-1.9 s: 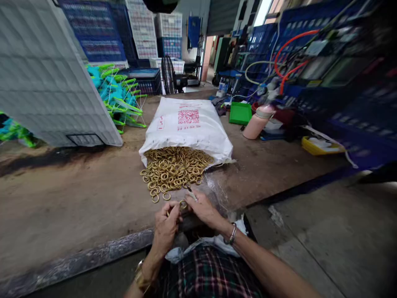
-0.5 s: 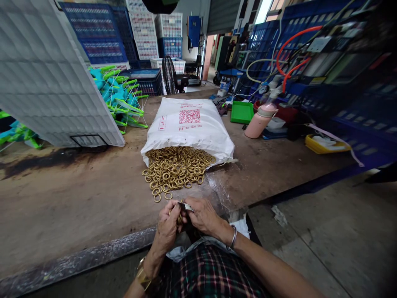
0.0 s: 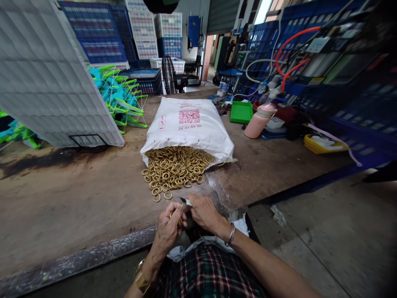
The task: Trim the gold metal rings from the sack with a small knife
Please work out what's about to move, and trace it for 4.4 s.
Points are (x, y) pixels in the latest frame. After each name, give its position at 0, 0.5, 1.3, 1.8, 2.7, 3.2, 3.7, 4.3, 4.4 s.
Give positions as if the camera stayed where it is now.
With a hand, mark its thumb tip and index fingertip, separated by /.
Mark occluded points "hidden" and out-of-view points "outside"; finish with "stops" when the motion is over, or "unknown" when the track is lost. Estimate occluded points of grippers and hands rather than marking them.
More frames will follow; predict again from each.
small knife with pale handle: (187, 202) (192, 185) (190, 188) (192, 190) (201, 196) (197, 201) (194, 207) (182, 197) (177, 196)
gold metal ring: hidden hidden hidden (190, 194) (192, 209) (188, 211) (186, 208) (181, 215) (177, 211)
left hand: (184, 206)/(185, 215) (197, 236)/(199, 239) (193, 229)/(195, 229) (189, 234)/(188, 234) (189, 222)/(188, 209) (189, 211)/(190, 215) (186, 209)/(186, 214) (180, 215)/(181, 221) (176, 216)/(178, 220)
right hand: (194, 205)/(189, 204) (191, 187)/(191, 184) (193, 192)/(189, 188) (193, 193)/(190, 190) (193, 206)/(194, 204) (189, 205)/(193, 212) (193, 209)/(191, 214) (187, 203)/(184, 201) (180, 200)/(178, 198)

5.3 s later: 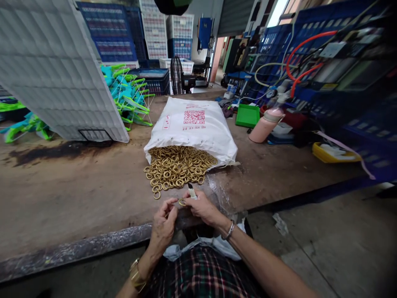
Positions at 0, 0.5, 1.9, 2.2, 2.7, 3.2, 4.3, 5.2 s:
small knife with pale handle: (192, 191) (193, 194) (187, 192) (180, 185) (184, 192) (187, 201) (183, 204) (185, 191)
gold metal ring: hidden hidden hidden hidden (178, 194) (179, 202) stops
right hand: (183, 200)/(185, 199) (184, 203)/(186, 206) (190, 197)/(188, 195) (181, 187)/(181, 181) (182, 193)/(180, 190) (181, 202)/(180, 202) (187, 208)/(182, 209) (188, 194)/(186, 192)

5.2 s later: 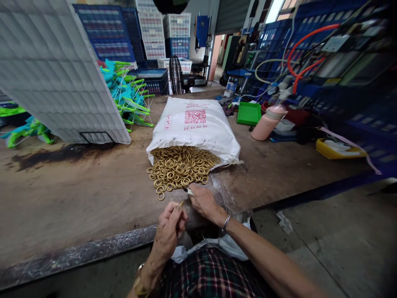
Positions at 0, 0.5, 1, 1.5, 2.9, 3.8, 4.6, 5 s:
small knife with pale handle: (189, 191) (186, 186) (196, 187) (192, 195) (184, 199) (197, 188) (190, 194) (193, 195)
gold metal ring: hidden hidden (182, 192) (180, 199) (179, 203) hidden hidden hidden
gold metal ring: hidden hidden hidden hidden hidden (186, 189) (181, 201) (182, 202)
left hand: (179, 204)/(182, 216) (172, 202)/(175, 205) (178, 200)/(178, 195) (181, 203)/(181, 207) (180, 203)/(181, 212) (175, 200)/(175, 203) (182, 202)/(183, 210) (181, 201)/(182, 207)
right hand: (192, 195)/(190, 192) (188, 187)/(187, 186) (185, 189)/(186, 191) (184, 195)/(185, 201) (190, 202)/(187, 201) (188, 189)/(190, 194) (184, 199)/(186, 203) (188, 196)/(187, 202)

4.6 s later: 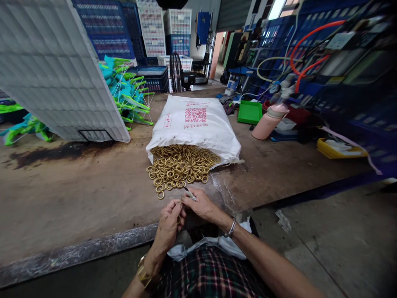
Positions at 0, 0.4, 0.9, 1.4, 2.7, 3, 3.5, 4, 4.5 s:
small knife with pale handle: (190, 194) (193, 194) (185, 203) (187, 187) (180, 188) (183, 190) (191, 190) (187, 192) (185, 202)
handful of gold rings: hidden hidden hidden (176, 218) (166, 216) (167, 210) (171, 211) hidden hidden
gold metal ring: hidden hidden hidden hidden (178, 194) (178, 196) (182, 201) (181, 202) (178, 201)
left hand: (182, 202)/(183, 210) (181, 201)/(182, 207) (179, 200)/(180, 208) (178, 202)/(180, 211) (170, 199)/(168, 200) (176, 201)/(176, 199) (180, 204)/(183, 203) (181, 201)/(181, 207) (178, 201)/(177, 206)
right hand: (184, 198)/(186, 203) (188, 196)/(187, 201) (190, 208)/(185, 208) (188, 189)/(186, 187) (180, 192)/(180, 188) (183, 194)/(182, 196) (181, 198)/(182, 198) (182, 197)/(183, 204) (189, 206)/(184, 206)

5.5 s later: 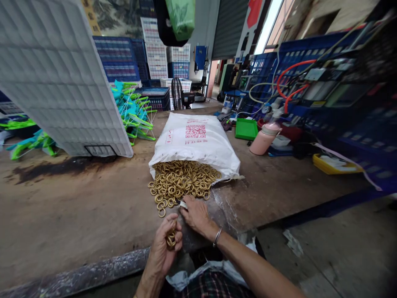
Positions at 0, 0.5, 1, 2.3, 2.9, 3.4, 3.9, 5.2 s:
small knife with pale handle: (183, 204) (190, 210) (189, 207) (183, 220) (175, 206) (194, 204) (189, 207) (184, 219)
handful of gold rings: (171, 238) (175, 238) hidden hidden (169, 236) (170, 234) (168, 226) hidden
gold metal ring: hidden hidden hidden hidden hidden (182, 208) (180, 216) (176, 218)
left hand: (175, 220)/(176, 218) (178, 216)/(178, 220) (182, 217)/(182, 222) (178, 217)/(178, 227) (169, 218)/(171, 226) (173, 218)/(171, 219) (179, 218)/(179, 219) (177, 217)/(176, 223)
right hand: (182, 209)/(183, 204) (184, 211)/(183, 215) (184, 211)/(188, 218) (188, 223)/(184, 220) (179, 207)/(177, 204) (186, 206)/(186, 210) (181, 210)/(184, 218) (188, 223)/(184, 223)

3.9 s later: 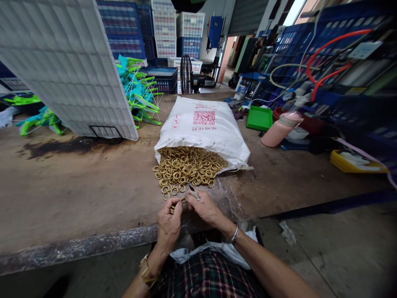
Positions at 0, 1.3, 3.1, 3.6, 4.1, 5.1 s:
small knife with pale handle: (194, 193) (188, 204) (200, 189) (195, 194) stops
gold metal ring: hidden hidden (189, 196) (186, 201) (186, 202) (200, 224)
left hand: (184, 203)/(184, 203) (182, 201)/(181, 207) (181, 201)/(179, 195) (186, 205)/(188, 205) (185, 202)/(186, 208) (199, 222)/(198, 232)
right hand: (186, 196)/(189, 203) (192, 208)/(188, 208) (192, 194)/(190, 191) (187, 198)/(190, 203) (189, 196)/(190, 204) (198, 198)/(194, 195)

